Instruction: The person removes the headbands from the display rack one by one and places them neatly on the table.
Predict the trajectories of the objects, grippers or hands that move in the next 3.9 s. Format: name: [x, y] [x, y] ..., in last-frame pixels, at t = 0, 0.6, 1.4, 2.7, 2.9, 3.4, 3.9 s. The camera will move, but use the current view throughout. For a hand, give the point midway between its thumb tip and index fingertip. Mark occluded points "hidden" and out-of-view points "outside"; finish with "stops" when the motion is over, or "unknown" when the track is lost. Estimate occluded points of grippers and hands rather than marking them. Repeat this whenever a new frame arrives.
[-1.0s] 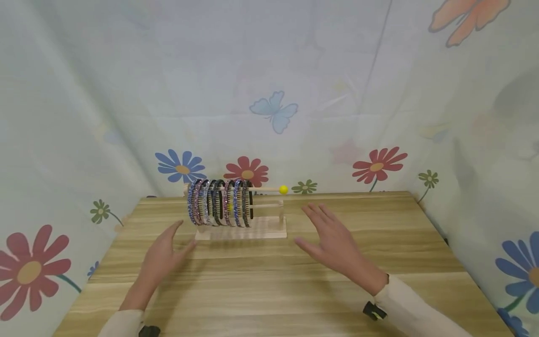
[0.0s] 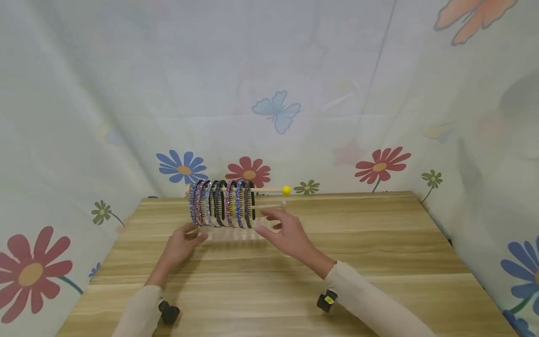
black beaded headband: [249, 203] [249, 203] [249, 201] [259, 190] [260, 189] [265, 182] [274, 179]
right hand: [253, 217] [245, 216] [242, 213] [256, 205] [258, 202] [262, 197] [270, 194]

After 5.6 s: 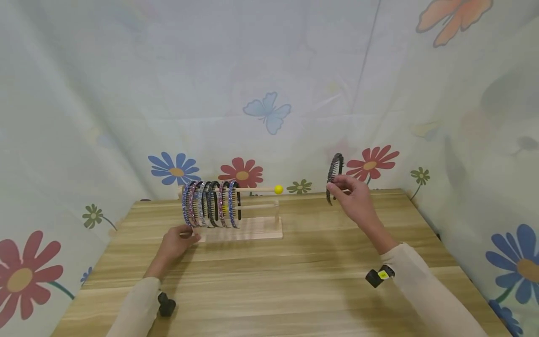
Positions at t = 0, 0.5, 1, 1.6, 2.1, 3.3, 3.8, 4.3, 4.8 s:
black beaded headband: [335, 177] [363, 185] [379, 197] [388, 208] [392, 216] [393, 220] stops
right hand: [322, 183] [346, 186] [361, 194] [367, 204] [371, 208] [367, 212] [369, 209] [358, 191] [321, 190]

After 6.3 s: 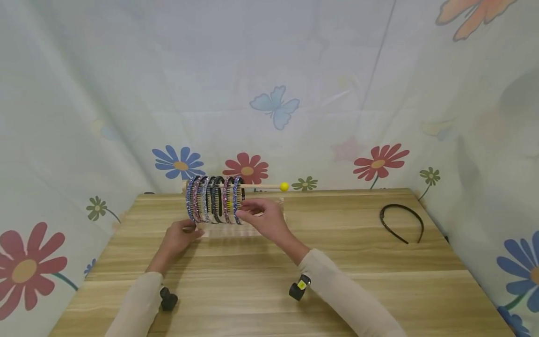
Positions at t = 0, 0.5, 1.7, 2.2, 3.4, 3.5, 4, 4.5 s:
blue beaded headband: [238, 199] [238, 199] [255, 187] [261, 181] [300, 174] [305, 175] [328, 182] [346, 197]
right hand: [234, 207] [231, 208] [251, 197] [257, 190] [291, 181] [295, 181] [312, 184] [324, 194]

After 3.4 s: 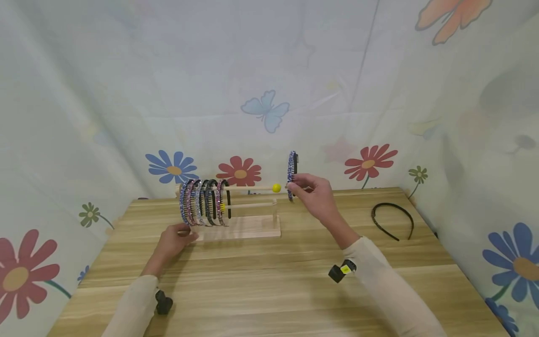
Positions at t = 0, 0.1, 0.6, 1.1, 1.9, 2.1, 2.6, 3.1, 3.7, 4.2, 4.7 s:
blue beaded headband: [292, 175] [297, 176] [320, 182] [338, 197] [353, 212] [354, 214] [353, 216] [353, 218] stops
right hand: [283, 182] [287, 182] [303, 184] [316, 194] [328, 205] [329, 207] [328, 208] [328, 209] [326, 211] [329, 208] [320, 193]

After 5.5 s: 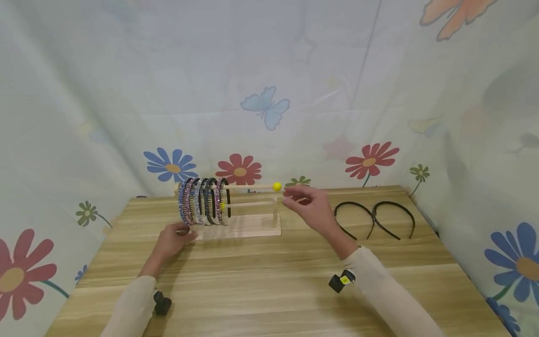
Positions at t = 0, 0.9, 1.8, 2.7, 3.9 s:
pink beaded headband: [222, 201] [222, 201] [222, 200] [235, 190] [248, 184]
right hand: [279, 195] [227, 210] [216, 211] [231, 204] [244, 197]

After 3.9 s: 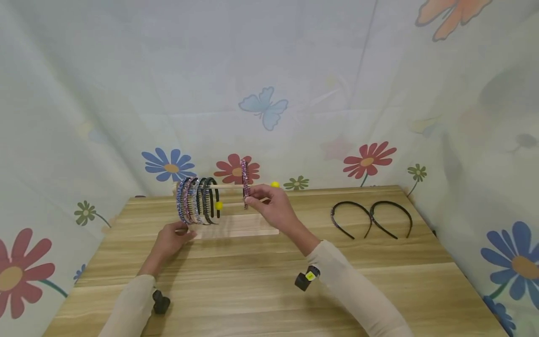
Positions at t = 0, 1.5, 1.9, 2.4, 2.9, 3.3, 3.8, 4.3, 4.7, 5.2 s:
pink beaded headband: [246, 183] [292, 181] [301, 192] [305, 204] [306, 212] [307, 215] [308, 217] stops
right hand: [242, 197] [278, 187] [283, 193] [283, 202] [283, 207] [284, 209] [285, 209] [283, 211] [281, 213] [287, 209]

